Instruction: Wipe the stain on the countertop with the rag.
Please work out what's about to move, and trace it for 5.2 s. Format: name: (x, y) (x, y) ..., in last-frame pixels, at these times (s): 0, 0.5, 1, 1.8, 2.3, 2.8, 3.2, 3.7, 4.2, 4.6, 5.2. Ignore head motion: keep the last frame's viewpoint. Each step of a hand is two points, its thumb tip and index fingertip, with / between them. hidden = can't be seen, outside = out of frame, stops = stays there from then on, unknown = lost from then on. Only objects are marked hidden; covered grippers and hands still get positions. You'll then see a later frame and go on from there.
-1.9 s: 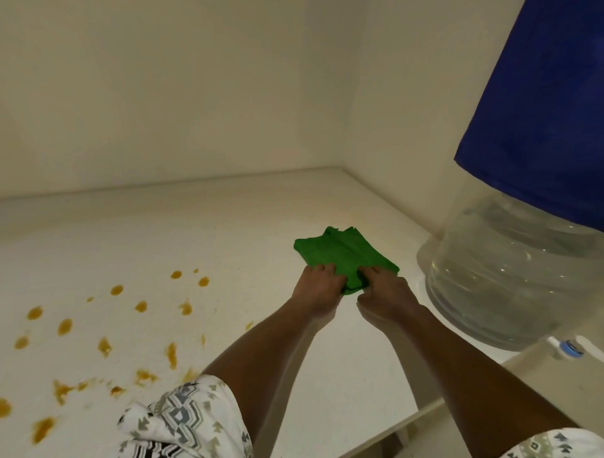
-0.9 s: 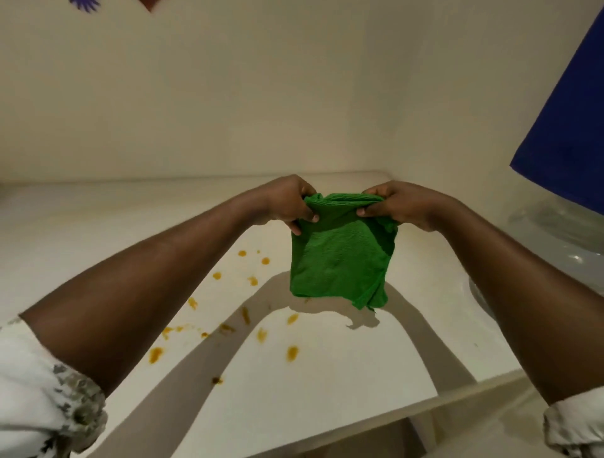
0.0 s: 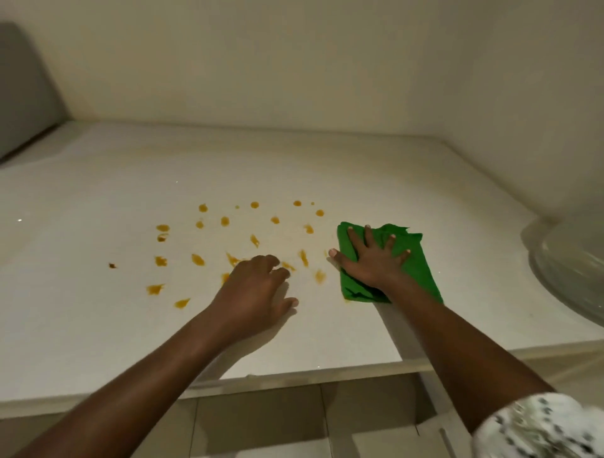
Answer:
green rag: (387, 263) (350, 317) (288, 306) (338, 308) (302, 333) (281, 309) (337, 257) (357, 259) (359, 251) (310, 218) (290, 216)
left hand: (295, 301)/(286, 274) (239, 332)/(224, 309) (241, 328)/(218, 297) (239, 325)/(211, 296) (233, 326)/(203, 295) (232, 328)/(205, 299) (234, 328)/(205, 300) (152, 313)/(116, 301) (157, 315)/(134, 306) (154, 317)/(134, 303) (153, 320)/(134, 305)
right hand: (331, 251)/(351, 227) (315, 319)/(305, 287) (240, 306)/(246, 273) (308, 318)/(289, 293) (269, 353)/(243, 328) (241, 319)/(229, 289) (298, 256)/(297, 233) (324, 258)/(315, 239) (328, 251)/(318, 233) (282, 216)/(280, 201) (259, 215)/(259, 199)

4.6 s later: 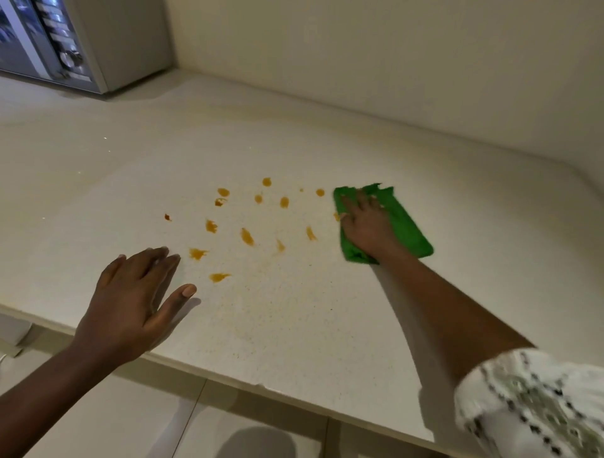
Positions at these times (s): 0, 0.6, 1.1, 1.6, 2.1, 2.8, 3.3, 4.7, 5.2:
green rag: (378, 224) (356, 216) (395, 219) (362, 293) (275, 286) (253, 312) (327, 238) (177, 245) (305, 208)
left hand: (187, 284)/(175, 261) (186, 287)/(175, 262) (186, 285)/(176, 262) (188, 284)/(176, 262) (184, 282)/(174, 261) (183, 285)/(171, 261) (152, 266)/(143, 249) (132, 260)/(109, 225) (136, 264)/(122, 232)
right hand: (347, 213)/(349, 195) (322, 206)/(327, 187) (362, 208)/(368, 191) (321, 292)/(312, 259) (224, 280)/(235, 244) (201, 328)/(187, 288) (291, 232)/(290, 209) (128, 268)/(113, 243) (270, 201)/(272, 179)

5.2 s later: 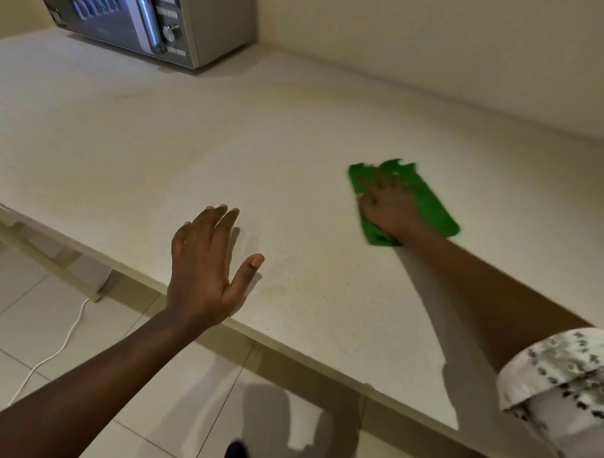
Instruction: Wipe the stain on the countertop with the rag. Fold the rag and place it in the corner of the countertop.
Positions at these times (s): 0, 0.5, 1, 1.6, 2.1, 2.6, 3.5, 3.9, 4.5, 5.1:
green rag: (399, 204) (405, 287) (378, 334) (398, 343) (509, 318) (467, 209) (345, 279) (391, 329) (473, 356) (474, 355)
left hand: (255, 248)/(234, 213) (255, 251)/(237, 215) (329, 295)/(307, 250) (346, 309)/(320, 267) (325, 299)/(299, 260) (314, 292)/(288, 250) (307, 295)/(286, 247) (315, 291)/(290, 252) (443, 372)/(431, 309) (444, 346)/(417, 319)
right hand: (363, 193)/(365, 169) (366, 286)/(350, 253) (330, 329)/(321, 288) (340, 325)/(352, 279) (448, 286)/(465, 256) (425, 191)/(436, 173) (308, 297)/(288, 268) (329, 324)/(329, 277) (477, 351)/(490, 303) (525, 375)/(534, 331)

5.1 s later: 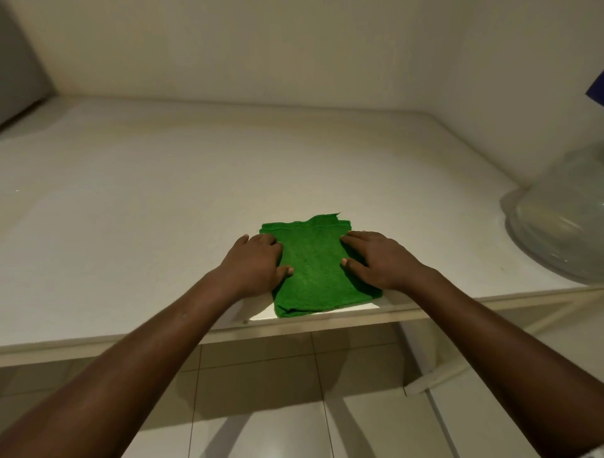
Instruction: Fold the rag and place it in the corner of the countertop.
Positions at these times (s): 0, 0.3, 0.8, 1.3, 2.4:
green rag: (315, 265) (316, 270) (317, 295) (385, 227) (431, 180)
left hand: (291, 268)/(273, 262) (293, 286)/(275, 262) (283, 290)/(278, 271) (345, 221)/(346, 220) (423, 192)/(420, 179)
right hand: (344, 261)/(343, 233) (346, 272)/(341, 241) (354, 295)/(357, 286) (416, 209)/(413, 206) (426, 207)/(429, 198)

